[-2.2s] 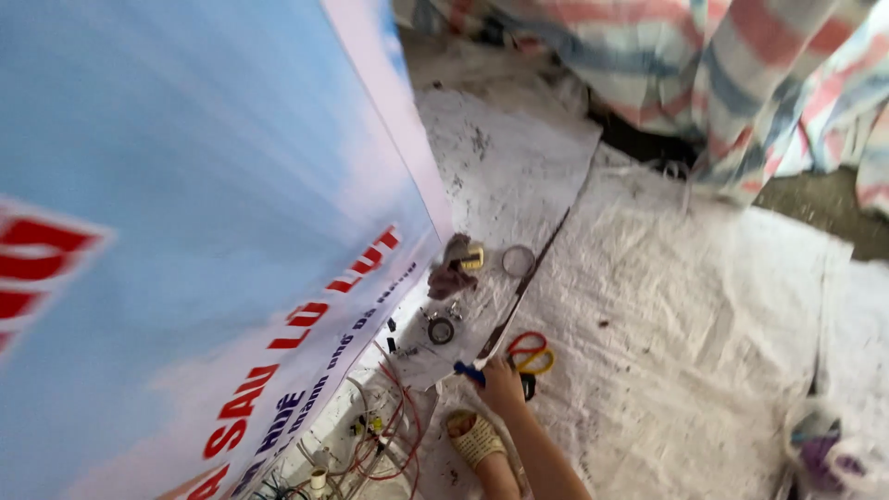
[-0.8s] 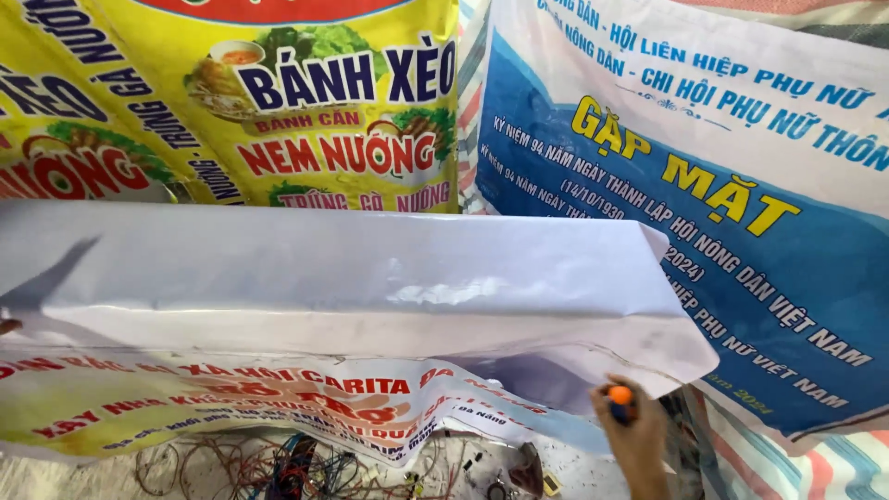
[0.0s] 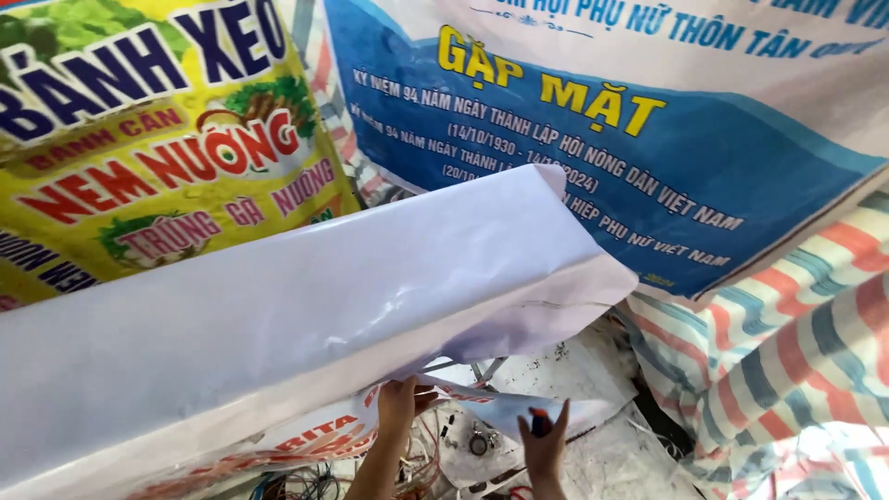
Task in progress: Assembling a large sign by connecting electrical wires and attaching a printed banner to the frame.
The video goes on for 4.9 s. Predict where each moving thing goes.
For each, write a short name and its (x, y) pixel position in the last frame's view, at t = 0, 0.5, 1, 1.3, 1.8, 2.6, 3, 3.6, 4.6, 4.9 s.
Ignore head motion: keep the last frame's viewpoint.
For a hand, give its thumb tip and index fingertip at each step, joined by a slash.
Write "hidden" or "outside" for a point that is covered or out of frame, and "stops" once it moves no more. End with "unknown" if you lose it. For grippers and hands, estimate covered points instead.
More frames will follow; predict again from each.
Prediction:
blue and orange screwdriver: (540, 424) (556, 389) (530, 329) (518, 318) (523, 324) (535, 326) (536, 327) (537, 325) (544, 325) (551, 325)
white-edged banner with red lettering: (278, 361) (312, 347) (318, 337) (297, 337) (284, 351) (271, 378) (258, 379) (258, 370) (271, 358) (279, 359)
left hand: (416, 384)/(426, 386) (414, 381)/(425, 391) (395, 354)/(408, 357) (388, 355)/(389, 347) (397, 354)/(399, 345) (395, 376)/(388, 362) (365, 380)/(375, 372) (371, 373)/(375, 359) (395, 348)/(391, 332) (397, 350)/(391, 329)
right hand: (519, 424)/(567, 402) (542, 390)/(554, 384) (515, 328)/(531, 327) (503, 317)/(521, 313) (506, 324)/(523, 313) (519, 326)/(535, 320) (520, 326)/(537, 321) (520, 325)/(537, 316) (529, 322)/(544, 314) (535, 321)/(549, 311)

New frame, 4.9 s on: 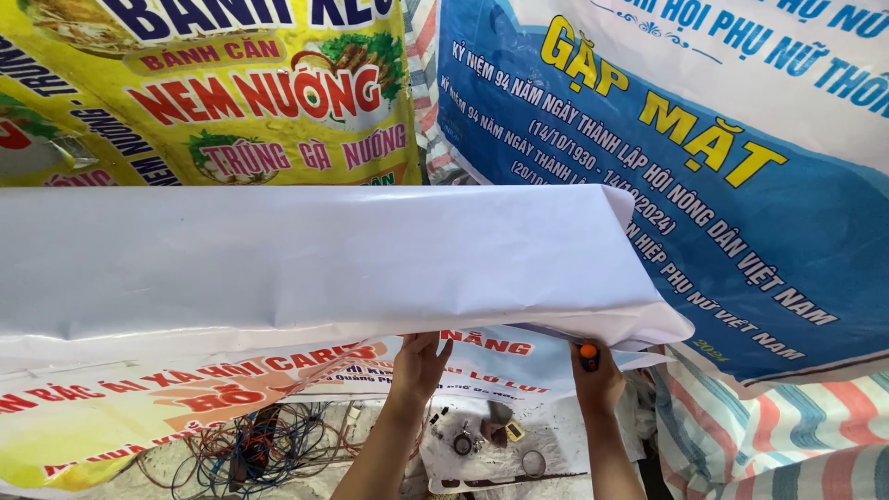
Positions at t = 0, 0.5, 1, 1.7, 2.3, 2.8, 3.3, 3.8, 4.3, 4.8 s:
blue and orange screwdriver: (589, 357) (606, 360) (626, 362) (627, 364) (630, 361) (637, 359) (643, 362) (637, 379) (668, 313) (616, 247)
white-edged banner with red lettering: (313, 308) (323, 308) (326, 308) (322, 315) (344, 323) (355, 323) (347, 323) (304, 321) (285, 331) (293, 350)
left hand: (429, 336)/(428, 313) (427, 334)/(429, 316) (436, 338)/(445, 323) (510, 345)/(521, 333) (518, 353)/(525, 342) (529, 351)/(534, 340) (541, 355)/(553, 346) (371, 420)/(389, 406) (303, 250)/(281, 219) (371, 259)/(358, 224)
right hand: (573, 348)/(591, 343) (582, 345)/(614, 348) (598, 347)/(625, 353) (599, 353)/(621, 351) (597, 352)/(621, 351) (606, 347)/(628, 353) (614, 352)/(633, 352) (611, 366)/(624, 370) (651, 316)/(672, 297) (597, 254)/(620, 246)

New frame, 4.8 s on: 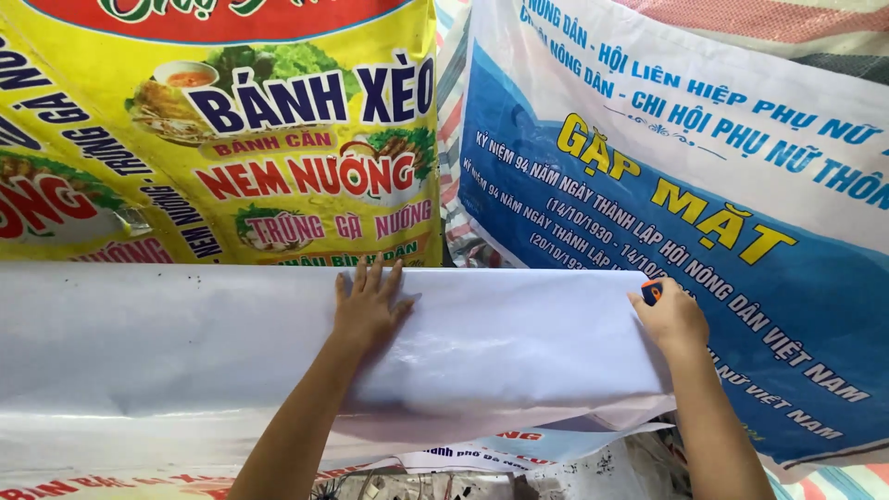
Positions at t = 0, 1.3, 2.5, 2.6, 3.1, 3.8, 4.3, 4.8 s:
blue and orange screwdriver: (653, 293) (682, 302) (686, 345) (692, 347) (710, 355) (708, 355) (535, 296) (515, 270)
white-edged banner with red lettering: (333, 382) (320, 372) (313, 367) (319, 372) (364, 367) (378, 371) (322, 364) (162, 367)
left hand: (414, 296)/(401, 262) (326, 275)/(308, 250) (241, 370)/(226, 347) (242, 381)/(233, 361) (237, 384)/(219, 363) (217, 384)/(205, 371) (210, 370)/(208, 341) (226, 345)/(225, 320)
right hand: (633, 299)/(656, 292) (653, 305)/(680, 311) (662, 345)/(687, 350) (665, 348)/(694, 349) (684, 345)/(700, 358) (681, 349)/(711, 337) (527, 304)/(536, 275) (497, 283)/(515, 259)

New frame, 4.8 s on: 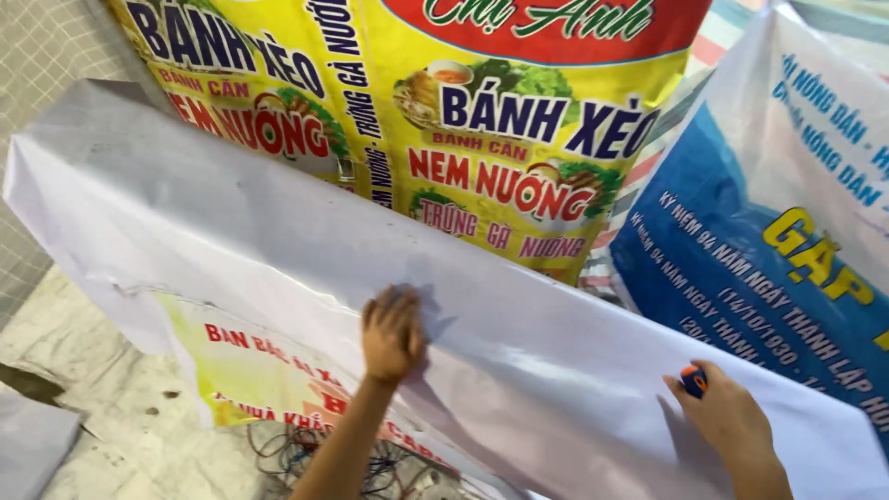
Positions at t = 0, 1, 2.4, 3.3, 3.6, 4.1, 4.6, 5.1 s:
blue and orange screwdriver: (694, 381) (584, 306) (615, 306) (589, 498) outside outside (615, 481) (591, 445)
white-edged banner with red lettering: (361, 312) (320, 291) (328, 294) (415, 335) (419, 337) (415, 343) (400, 339) (387, 336)
left hand: (419, 321)/(422, 299) (423, 246)/(421, 211) (394, 312)/(387, 272) (374, 336)/(369, 288) (370, 329)/(359, 287) (374, 332)/(362, 293) (377, 341)/(365, 301) (374, 338)/(366, 310)
right hand: (668, 384)/(697, 369) (561, 306)/(592, 307) (592, 307)/(620, 295) (556, 481)/(576, 457) outside/(611, 499) outside (585, 460)/(622, 448) (561, 429)/(591, 425)

